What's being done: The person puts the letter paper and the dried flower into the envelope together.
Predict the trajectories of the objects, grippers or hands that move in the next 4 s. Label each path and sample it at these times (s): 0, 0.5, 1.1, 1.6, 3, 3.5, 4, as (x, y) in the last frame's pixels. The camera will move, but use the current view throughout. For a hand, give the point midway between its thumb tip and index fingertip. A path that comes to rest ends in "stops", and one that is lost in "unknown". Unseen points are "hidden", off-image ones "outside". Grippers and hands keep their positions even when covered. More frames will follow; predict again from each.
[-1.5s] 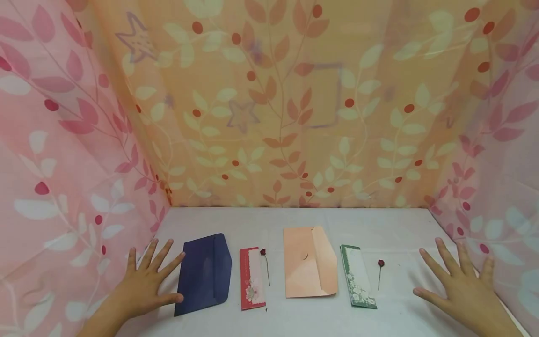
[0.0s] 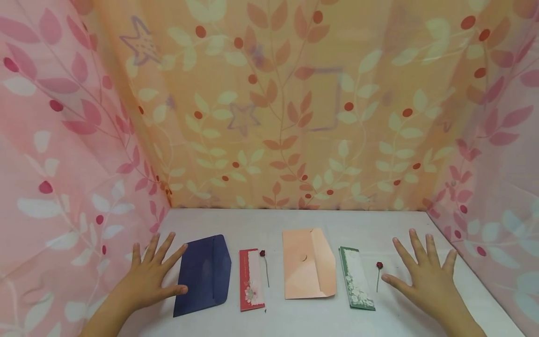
left hand: (184, 270) (192, 267) (202, 271) (209, 267) (212, 257) (216, 262) (215, 263)
right hand: (390, 261) (372, 257) (344, 256) (324, 260) (270, 271) (259, 273) (243, 275)

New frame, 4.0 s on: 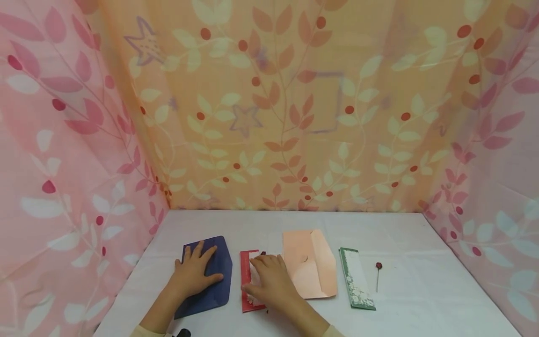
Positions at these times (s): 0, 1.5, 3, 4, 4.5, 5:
left hand: (217, 264) (217, 267) (210, 283) stops
right hand: (245, 275) (220, 284) (226, 290) (254, 284) (254, 290) (257, 292)

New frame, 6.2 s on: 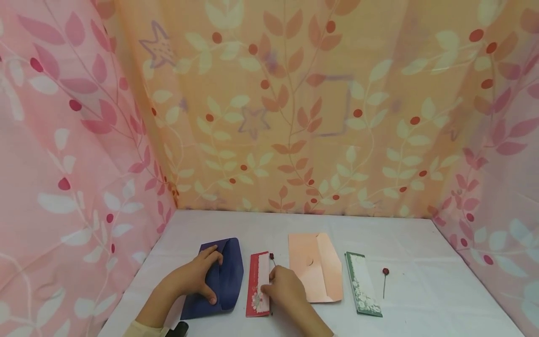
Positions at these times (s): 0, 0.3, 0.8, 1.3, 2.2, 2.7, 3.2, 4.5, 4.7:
red-bordered folded letter paper: (259, 285) (261, 279) (260, 267) (247, 263) (238, 274) (235, 276) (233, 276) (228, 277) (228, 277)
right hand: (265, 287) (268, 283) (266, 272) (255, 260) (245, 268) (241, 269) (237, 268) (233, 271) (230, 273)

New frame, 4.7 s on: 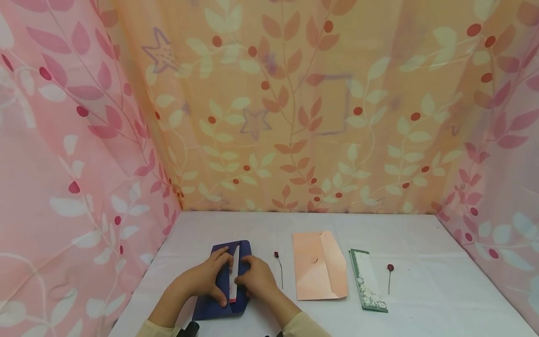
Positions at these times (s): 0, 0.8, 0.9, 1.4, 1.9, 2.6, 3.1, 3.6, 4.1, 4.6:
right hand: (236, 272) (231, 274) (232, 273) (230, 275) (229, 277) (231, 280) (233, 279) (239, 280) (251, 264) (268, 257)

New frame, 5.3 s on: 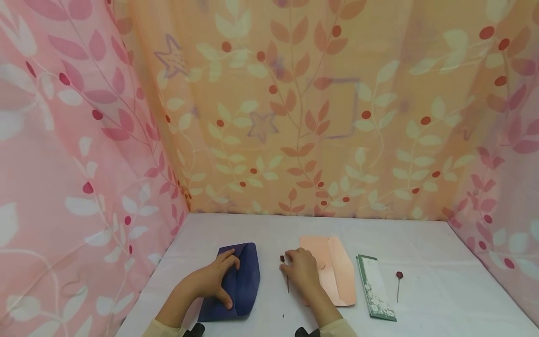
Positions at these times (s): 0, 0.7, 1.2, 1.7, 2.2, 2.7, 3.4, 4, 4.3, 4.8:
dried red rose with stem: (286, 271) (287, 274) (283, 273) (279, 271) (273, 271) (263, 270) (252, 270) (246, 270) (244, 270) hidden
right hand: (283, 262) (282, 264) (278, 261) (275, 258) (270, 257) (259, 259) (247, 263) (242, 267) (239, 267) (237, 269)

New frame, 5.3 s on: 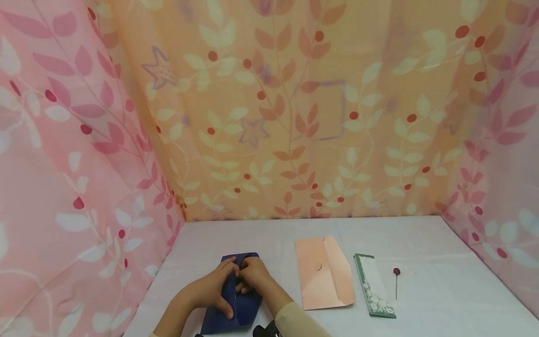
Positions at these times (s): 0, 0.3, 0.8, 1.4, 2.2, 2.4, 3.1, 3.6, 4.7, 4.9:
left hand: (234, 297) (234, 297) (234, 297) (236, 298) (238, 299) (239, 299) (244, 298) (243, 288) (277, 288) (284, 288)
right hand: (234, 277) (233, 277) (233, 277) (239, 274) (244, 277) (246, 279) (256, 280) (265, 280) (308, 280) (315, 279)

